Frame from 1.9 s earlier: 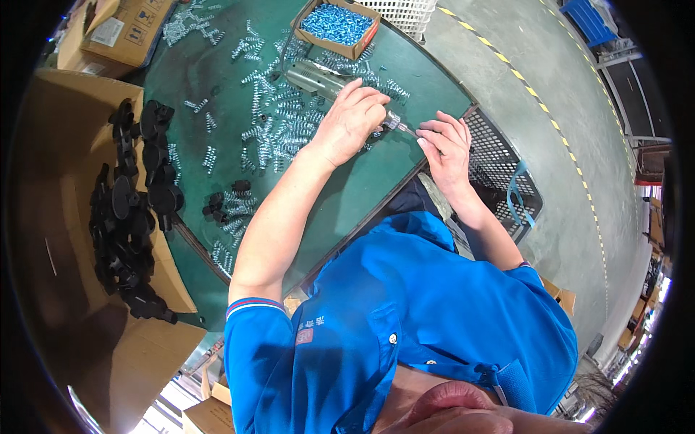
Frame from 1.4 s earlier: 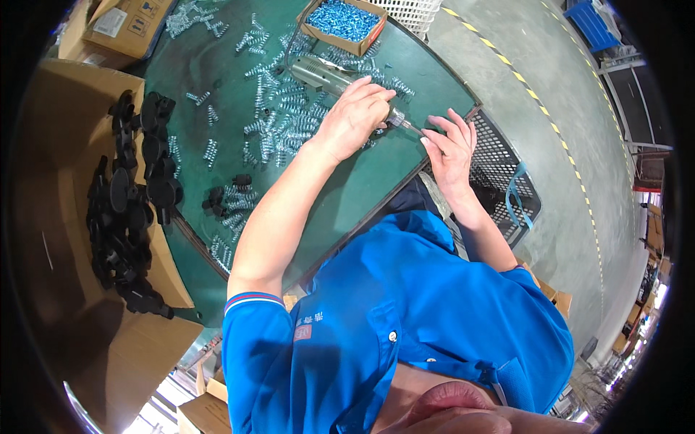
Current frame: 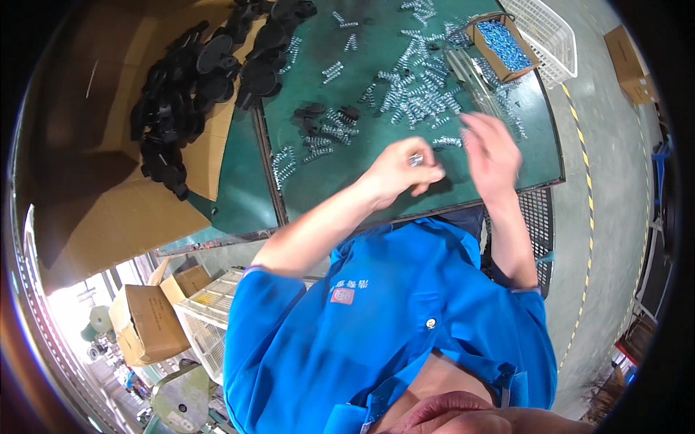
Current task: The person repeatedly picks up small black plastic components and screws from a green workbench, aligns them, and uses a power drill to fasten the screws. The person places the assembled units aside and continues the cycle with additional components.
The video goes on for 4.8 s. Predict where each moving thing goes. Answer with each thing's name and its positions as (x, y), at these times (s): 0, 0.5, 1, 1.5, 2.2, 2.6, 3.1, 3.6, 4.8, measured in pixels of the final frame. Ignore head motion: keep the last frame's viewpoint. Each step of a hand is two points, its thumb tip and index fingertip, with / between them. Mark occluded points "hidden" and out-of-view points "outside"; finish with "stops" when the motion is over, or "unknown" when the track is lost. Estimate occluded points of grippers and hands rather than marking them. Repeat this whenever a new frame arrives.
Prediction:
small black plastic cap: (350, 113) (367, 97) (404, 154) (413, 162) (374, 159) (419, 141) (455, 153) (453, 153) (432, 155)
round black plastic housing: (261, 78) (261, 78) (261, 78) (261, 78) (261, 78) (270, 50) (282, 83) (321, 120) (412, 189)
metal coil spring: (416, 159) (352, 156) (387, 153) (400, 162) (404, 150) (406, 143) (442, 147) (440, 147) hidden
left hand: (440, 173)/(430, 166) (351, 165)/(354, 147) (377, 154)/(379, 151) (393, 149)/(408, 159) (345, 145)/(383, 150) (283, 70)/(267, 53) (298, 87)/(276, 63) (343, 149)/(336, 121) (396, 158)/(414, 144)
right hand: (465, 133)/(464, 117) (378, 102)/(369, 92) (412, 161)/(399, 145) (429, 182)/(425, 130) (374, 172)/(368, 150) (416, 151)/(419, 133) (449, 163)/(454, 144) (448, 163)/(452, 145) (424, 162)/(437, 143)

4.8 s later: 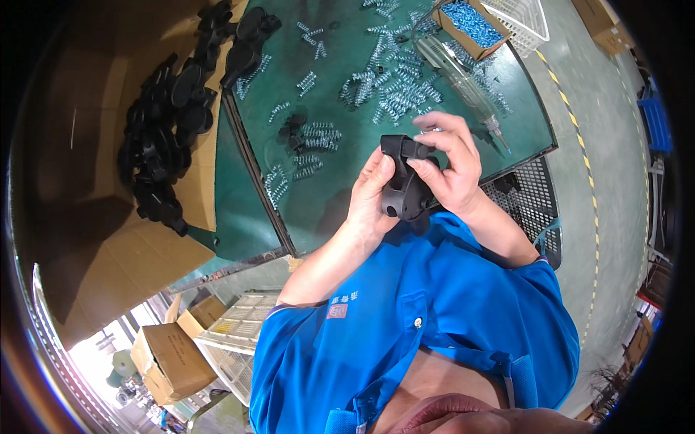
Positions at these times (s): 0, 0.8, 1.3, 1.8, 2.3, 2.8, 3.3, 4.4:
green electric screwdriver: (460, 85) (460, 85) (460, 85) (454, 68) (493, 79) (512, 98) (503, 106) (426, 70)
round black plastic housing: (405, 187) (409, 185) (390, 174) (370, 172) (379, 165) (377, 166) (377, 168) (413, 188)
small blue screw: (508, 151) (508, 151) (508, 151) (501, 155) (492, 160) (421, 148) (416, 149) hidden
left hand: (383, 159)/(399, 141) (406, 169)/(409, 149) (401, 174)/(395, 149) (406, 179)/(405, 154) (409, 174)/(410, 148) (415, 174)/(415, 150) (413, 173)/(414, 151) (415, 148)/(431, 150)
right hand: (412, 158)/(420, 137) (427, 169)/(432, 150) (412, 166)/(417, 155) (451, 92)/(464, 73) (479, 78)/(477, 55) (470, 122)/(477, 82) (444, 140)/(459, 77) (432, 90)/(432, 52)

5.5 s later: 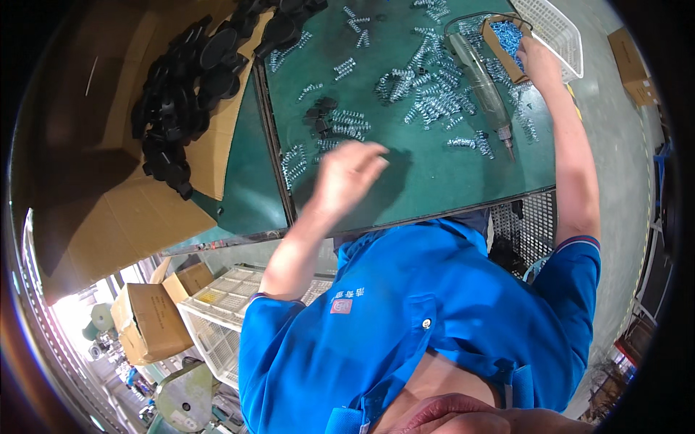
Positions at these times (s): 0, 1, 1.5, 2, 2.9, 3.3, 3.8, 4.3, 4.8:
green electric screwdriver: (481, 85) (481, 85) (472, 68) (472, 69) (477, 72) (480, 73) (496, 95) stops
small black plastic cap: (326, 104) (350, 76) (508, 98) (508, 89) (511, 92) (514, 93) (500, 114) (442, 128) (468, 143)
metal coil spring: hidden hidden hidden hidden hidden hidden hidden (428, 126) (445, 144)
small blue screw: hidden (545, 125) (516, 170) (518, 160) (522, 162) (524, 163) (525, 178) stops
left hand: (381, 163)/(382, 150) (360, 81)/(355, 68) (502, 100)/(511, 89) (507, 95)/(511, 79) (511, 96)/(513, 82) (513, 98)/(515, 84) (506, 124)/(503, 107) (444, 141)/(436, 123) (433, 154)/(428, 144)
right hand: (520, 51)/(524, 47) (543, 127)/(540, 117) (513, 177)/(516, 171) (515, 164)/(518, 159) (516, 169)/(522, 164) (519, 168)/(524, 165) (517, 179)/(529, 167) (454, 138)/(459, 118) (471, 154)/(473, 137)

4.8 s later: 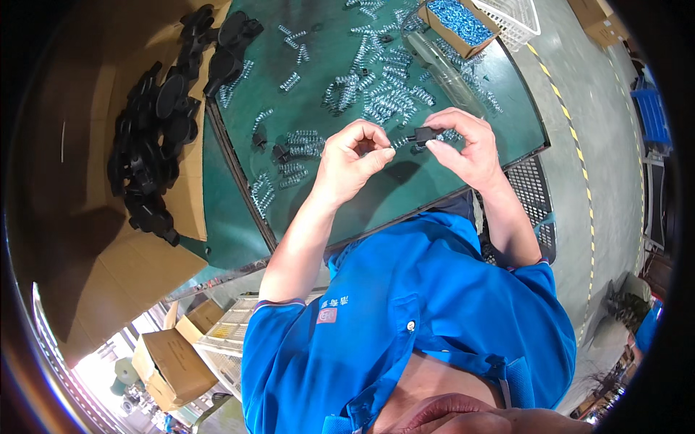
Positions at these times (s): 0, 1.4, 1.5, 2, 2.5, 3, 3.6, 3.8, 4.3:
small black plastic cap: (425, 136) (412, 132) (418, 138) (447, 136) (424, 144) (406, 162) (404, 162) (408, 170) (403, 169)
round black plastic housing: (224, 67) (225, 59) (230, 65) (315, 142) (351, 188) (391, 202) (382, 196) (386, 198) (383, 184)
metal coil spring: (401, 142) (398, 135) (404, 141) (426, 142) (410, 149) (391, 160) hidden hidden hidden
left hand: (392, 155)/(384, 146) (252, 79)/(238, 68) (225, 79)/(213, 70) (295, 170)/(282, 141) (387, 190)/(374, 150) (371, 169)/(385, 145) (382, 182)/(381, 147) (391, 183)/(390, 153) (398, 186)/(395, 159)
right hand: (430, 146)/(428, 129) (406, 147)/(403, 122) (415, 150)/(412, 125) (440, 149)/(440, 126) (417, 156)/(422, 137) (394, 173)/(405, 151) (409, 177)/(410, 153) (413, 180)/(414, 159) (413, 175)/(419, 166)

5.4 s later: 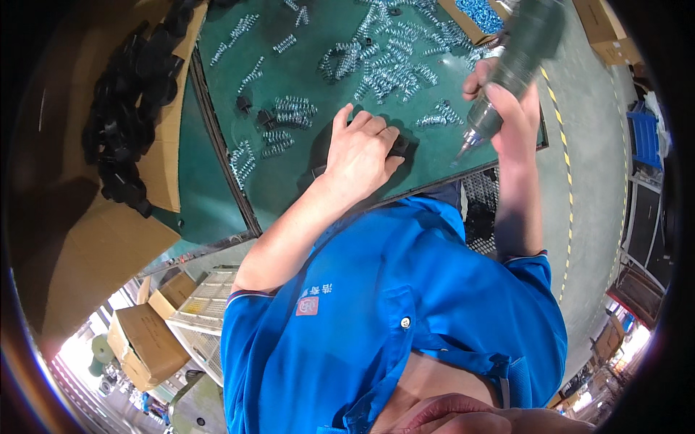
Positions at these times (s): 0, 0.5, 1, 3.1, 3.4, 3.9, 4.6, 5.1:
green electric screwdriver: (516, 65) (518, 109) (507, 131) (436, 44) stops
metal coil spring: hidden hidden hidden hidden hidden (264, 60) (376, 94) (383, 128)
small blue screw: (456, 161) (406, 142) (401, 143) hidden hidden hidden hidden hidden
small blue screw: hidden hidden hidden hidden hidden (500, 101) (478, 117) (476, 118)
left hand: (393, 161)/(393, 134) (396, 161)/(398, 137) (394, 160)/(398, 139) (315, 103)/(319, 95) (260, 74)/(259, 65) (277, 63)/(271, 53) (375, 94)/(373, 82) (369, 124)/(364, 115)
right hand: (486, 85)/(488, 56) (474, 122)/(487, 82) (421, 153)/(445, 93) (479, 22)/(481, 18) (478, 10)/(482, 6) (497, 110)/(497, 97) (477, 125)/(480, 117) (478, 123)/(481, 117)

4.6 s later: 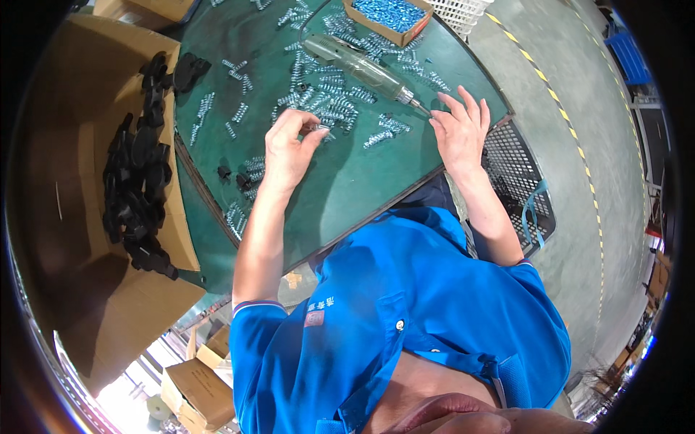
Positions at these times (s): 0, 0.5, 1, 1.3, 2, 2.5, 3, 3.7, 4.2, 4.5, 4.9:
small black plastic cap: (224, 171) (224, 171) (224, 171) (224, 171) (257, 183) (302, 188) (299, 176) (388, 136) (332, 139) (346, 143) (339, 156)
round black plastic housing: (189, 72) (189, 72) (189, 72) (189, 72) (189, 72) (189, 72) (189, 72) (194, 74) (331, 181) (350, 186) (346, 194)
metal coil spring: (324, 132) (339, 160) (335, 169) (275, 194) (259, 203) (298, 193) (326, 172) (369, 141) (321, 138) (335, 141) hidden
left hand: (324, 132)/(317, 123) (325, 161)/(319, 154) (324, 173)/(314, 166) (266, 194)/(272, 194) (253, 208)/(253, 203) (287, 191)/(297, 183) (287, 175)/(299, 163) (209, 63)/(204, 55) (294, 147)/(319, 132) (315, 154)/(336, 131) (315, 163)/(335, 135)
right hand: (436, 122)/(435, 113) (435, 120)/(436, 113) (369, 151)/(373, 137) (327, 192)/(323, 177) (267, 187)/(241, 171) (319, 206)/(281, 161) (310, 184)/(291, 165) (391, 146)/(385, 129) (332, 151)/(329, 125) (344, 154)/(345, 129) (341, 160)/(340, 136)

